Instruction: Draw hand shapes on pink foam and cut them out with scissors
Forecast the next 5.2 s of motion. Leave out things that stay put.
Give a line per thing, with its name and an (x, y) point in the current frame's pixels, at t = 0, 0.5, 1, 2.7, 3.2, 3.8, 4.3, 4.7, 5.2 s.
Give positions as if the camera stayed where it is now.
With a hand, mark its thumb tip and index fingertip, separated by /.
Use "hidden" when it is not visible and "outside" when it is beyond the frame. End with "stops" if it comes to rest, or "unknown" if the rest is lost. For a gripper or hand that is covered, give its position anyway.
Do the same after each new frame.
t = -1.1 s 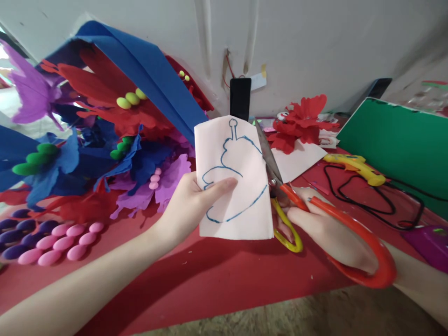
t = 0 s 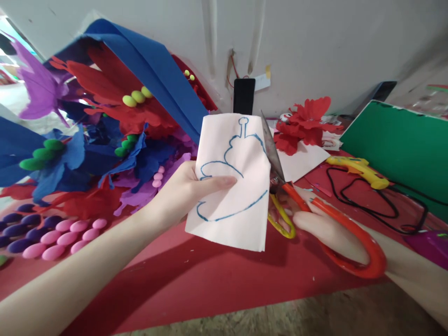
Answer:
pink foam sheet with blue outline: (231, 181) (232, 179) (228, 183) (218, 171) (216, 163) (215, 151) (214, 160) (214, 150) (212, 148)
scissors with red and yellow handles: (281, 189) (283, 190) (281, 190) (270, 214) (274, 209) (274, 212) stops
left hand: (239, 181)/(240, 181) (241, 181)/(240, 183) (236, 181)/(236, 184) (233, 183)/(244, 194) (231, 181)/(240, 196) (225, 173)/(234, 192) (233, 182)/(246, 205) (226, 176)/(241, 197) (225, 177)/(239, 199)
right hand: (283, 219)/(264, 201) (286, 220)/(265, 212) (281, 220)/(266, 209) (264, 264)/(243, 257) (266, 244)/(249, 243) (269, 245)/(272, 271) (273, 261)/(255, 266) (278, 261)/(259, 255) (268, 260)/(250, 254)

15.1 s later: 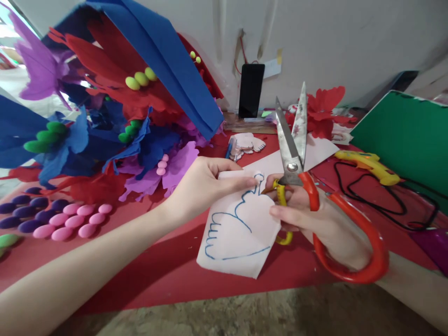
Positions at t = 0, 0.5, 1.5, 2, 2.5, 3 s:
pink foam sheet with blue outline: (238, 224) (256, 185) (230, 166) (231, 173) (203, 132) (190, 130)
scissors with red and yellow handles: (295, 175) (323, 169) (333, 167) (334, 174) (298, 194) (272, 223)
left hand: (259, 182)/(252, 190) (290, 238)/(288, 190) (253, 177)/(255, 172) (269, 195)/(269, 189) (247, 155)/(247, 161) (244, 153)/(244, 159)
right hand: (267, 209)/(263, 191) (284, 179)/(298, 189) (281, 182)/(290, 169) (278, 192)/(292, 171) (271, 212)/(264, 224) (265, 268)/(241, 247)

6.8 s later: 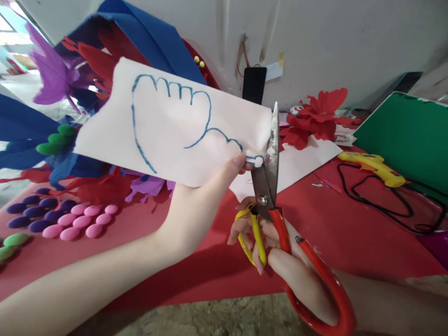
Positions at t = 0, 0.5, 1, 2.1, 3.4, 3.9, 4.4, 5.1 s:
pink foam sheet with blue outline: (176, 124) (179, 113) (186, 111) (191, 104) (197, 101) (198, 104) (195, 107) (196, 100)
scissors with red and yellow handles: (265, 209) (266, 206) (267, 204) hidden (261, 199) hidden hidden hidden
left hand: (238, 155)/(242, 158) (237, 147)/(235, 150) (242, 151)/(240, 148) (241, 150)/(238, 136) (235, 150)/(236, 138) (237, 157)/(238, 144) (239, 158)/(238, 147) (234, 155)/(232, 147)

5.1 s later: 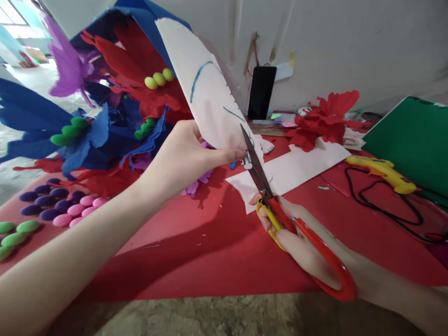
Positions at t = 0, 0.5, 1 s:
pink foam sheet with blue outline: (210, 96) (220, 109) (221, 129)
left hand: (246, 152)/(242, 145) (241, 161)/(243, 156) (236, 172)/(238, 163)

